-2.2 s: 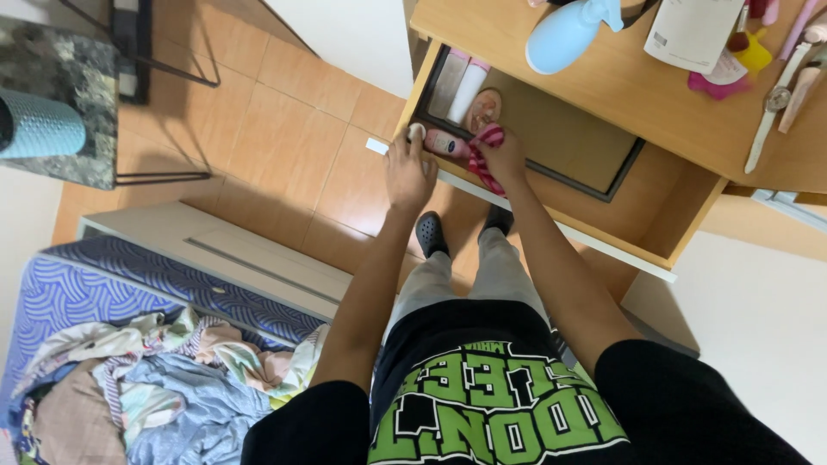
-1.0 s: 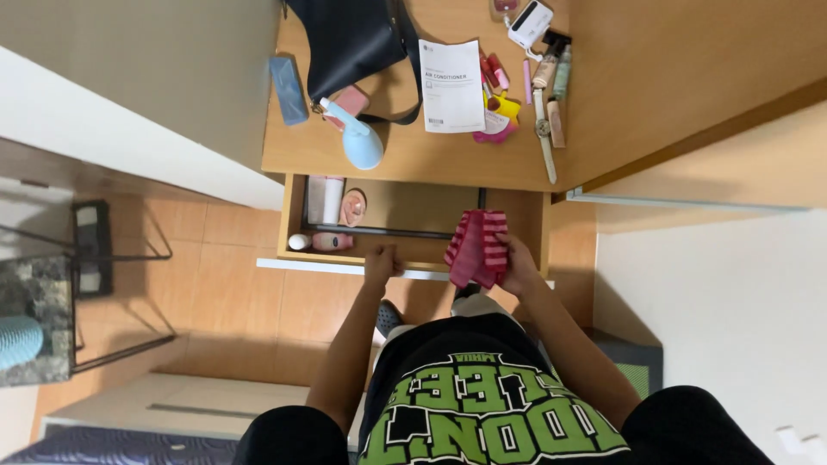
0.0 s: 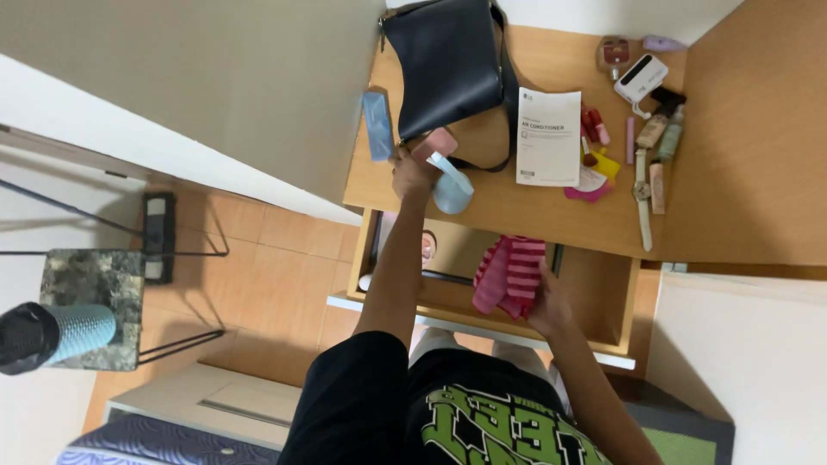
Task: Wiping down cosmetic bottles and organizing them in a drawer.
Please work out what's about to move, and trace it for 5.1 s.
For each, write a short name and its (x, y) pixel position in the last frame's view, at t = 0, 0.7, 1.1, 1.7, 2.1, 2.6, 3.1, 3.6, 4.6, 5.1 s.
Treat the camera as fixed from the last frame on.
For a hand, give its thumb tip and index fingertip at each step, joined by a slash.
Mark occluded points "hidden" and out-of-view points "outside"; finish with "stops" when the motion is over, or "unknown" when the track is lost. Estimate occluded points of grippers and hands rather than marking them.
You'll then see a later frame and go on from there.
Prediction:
pink striped cloth: (509, 275) (505, 285) (510, 289) (502, 322) (538, 309) (530, 363) (513, 302) (437, 383) (502, 300) (503, 354)
pink rectangular blush compact: (435, 145) (456, 150) (430, 135) (497, 268) (502, 262) (511, 299) (449, 343) hidden hidden hidden
left hand: (443, 163)/(399, 144) (452, 170)/(436, 138) (422, 161)/(425, 148) (469, 283)/(492, 288) (483, 294)/(519, 304) (482, 334)/(513, 321) (431, 375)/(412, 374) (395, 351)/(421, 311) (463, 338)/(501, 328) (498, 371)/(521, 327)
right hand: (544, 258)/(516, 251) (538, 273)/(517, 266) (544, 279)/(523, 271) (498, 301)/(492, 286) (533, 316)/(520, 311) (523, 336)/(519, 329) (526, 318)/(515, 287) (436, 429)/(431, 357) (493, 318)/(483, 279) (509, 368)/(519, 345)

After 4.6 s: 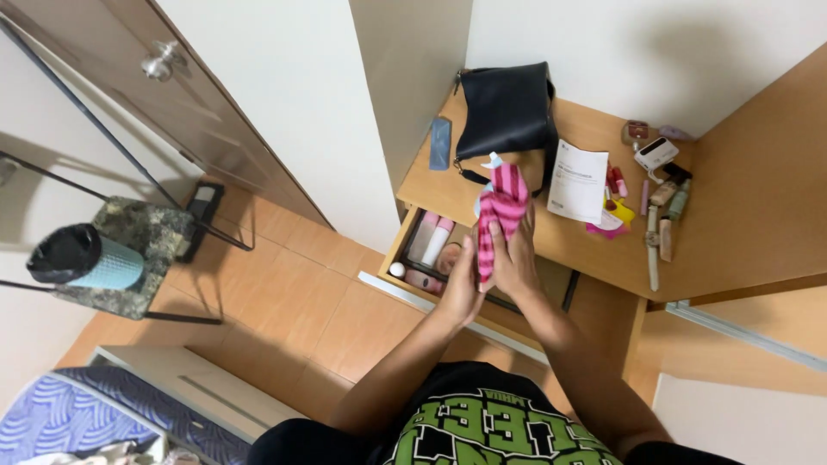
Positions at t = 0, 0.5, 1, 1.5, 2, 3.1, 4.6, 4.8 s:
pink striped cloth: (500, 217) (493, 244) (438, 284) (403, 273) (338, 256) (298, 255) (400, 225) (336, 229)
pink rectangular blush compact: hidden hidden hidden (424, 313) hidden hidden (321, 241) (323, 238)
left hand: (462, 235)/(491, 255) (486, 257)/(512, 236) (426, 295)/(453, 269) (394, 277)/(424, 273) (350, 241)/(317, 223) (275, 207)/(293, 175) (331, 240)/(318, 192) (313, 214)/(338, 188)
right hand: (490, 223)/(488, 203) (495, 258)/(508, 239) (435, 296)/(444, 266) (399, 286)/(402, 249) (351, 271)/(359, 235) (307, 270)/(304, 245) (406, 205)/(392, 211) (345, 245)/(341, 219)

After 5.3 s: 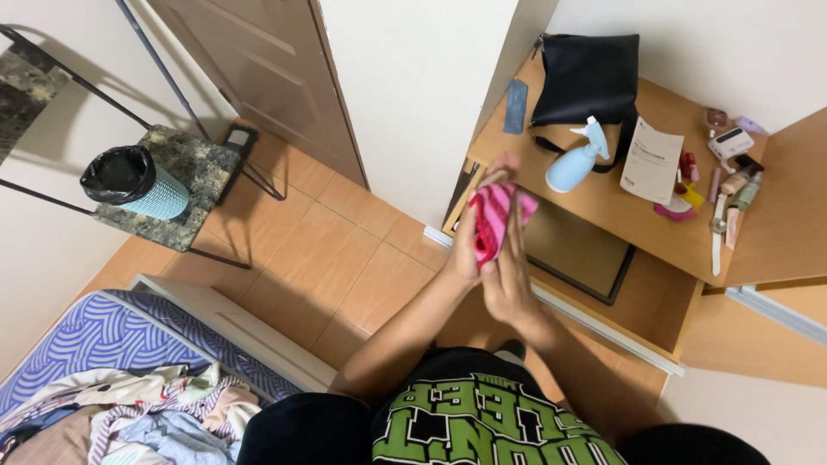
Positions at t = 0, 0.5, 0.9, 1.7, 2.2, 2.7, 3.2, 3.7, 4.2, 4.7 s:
pink striped cloth: (496, 220) (483, 208) (492, 219) (582, 259) (589, 260) (589, 246) (554, 252) (538, 265) (536, 256) (552, 255)
pink rectangular blush compact: (461, 211) (461, 205) (460, 190) (557, 286) (568, 282) (563, 271) (532, 265) (525, 267) (518, 269) hidden
left hand: (478, 189)/(507, 156) (465, 181)/(464, 186) (476, 186)/(449, 159) (565, 262)/(578, 222) (531, 267)/(518, 244) (518, 288)/(507, 277) (538, 254)/(542, 252) (510, 260)/(526, 242) (531, 266)/(544, 267) (540, 246)/(548, 267)
right hand: (493, 253)/(496, 202) (474, 207)/(485, 175) (488, 211)/(491, 194) (584, 271)/(578, 244) (591, 256)/(585, 249) (589, 250)/(591, 239) (553, 257)/(558, 237) (543, 300)/(533, 258) (548, 250)/(535, 249) (545, 220)/(540, 222)

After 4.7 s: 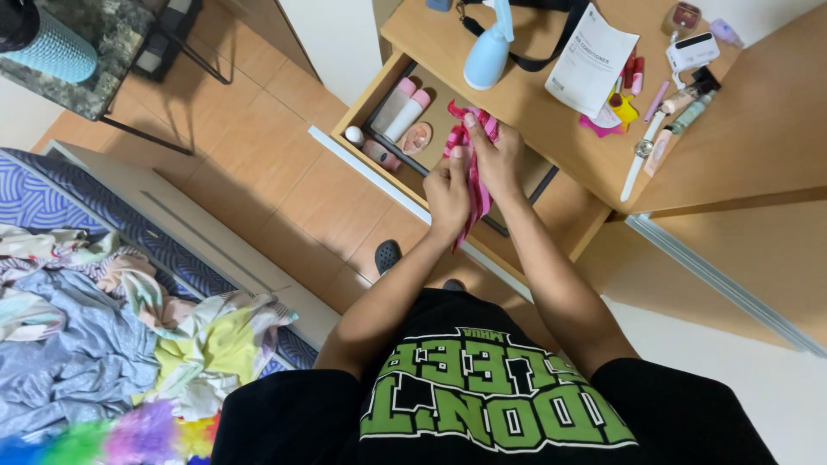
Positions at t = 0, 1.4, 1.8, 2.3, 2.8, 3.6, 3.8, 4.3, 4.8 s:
pink striped cloth: (472, 161) (468, 198) (454, 185) (454, 181) (473, 196) (579, 206) (608, 189) (738, 168) (693, 208)
pink rectangular blush compact: hidden (437, 168) (452, 151) (442, 146) (457, 167) stops
white power bank with cable: (693, 52) (693, 52) (693, 52) (693, 52) (693, 52) (693, 52) (693, 52) (693, 52) (792, 76)
left hand: (457, 149)/(468, 176) (434, 168)/(436, 169) (439, 183)/(426, 182) (443, 180)/(436, 182) (458, 195)/(455, 190) (563, 182)/(564, 191) (610, 156)/(603, 167) (741, 95)/(732, 85) (750, 91)/(768, 69)
right hand: (467, 119)/(465, 122) (452, 169)/(452, 165) (451, 153)/(456, 151) (439, 148)/(445, 149) (474, 168)/(476, 173) (610, 200)/(605, 195) (612, 199)/(610, 192) (776, 189)/(750, 163) (732, 230)/(699, 212)

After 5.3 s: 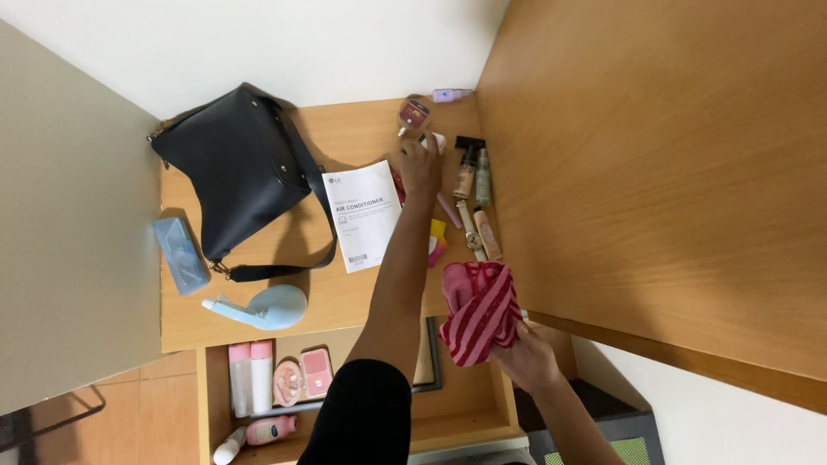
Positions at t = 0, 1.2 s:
pink striped cloth: (479, 311) outside
white power bank with cable: (432, 143) (297, 347)
left hand: (431, 157)/(424, 128) outside/(211, 454)
right hand: (521, 320)/(491, 302) outside

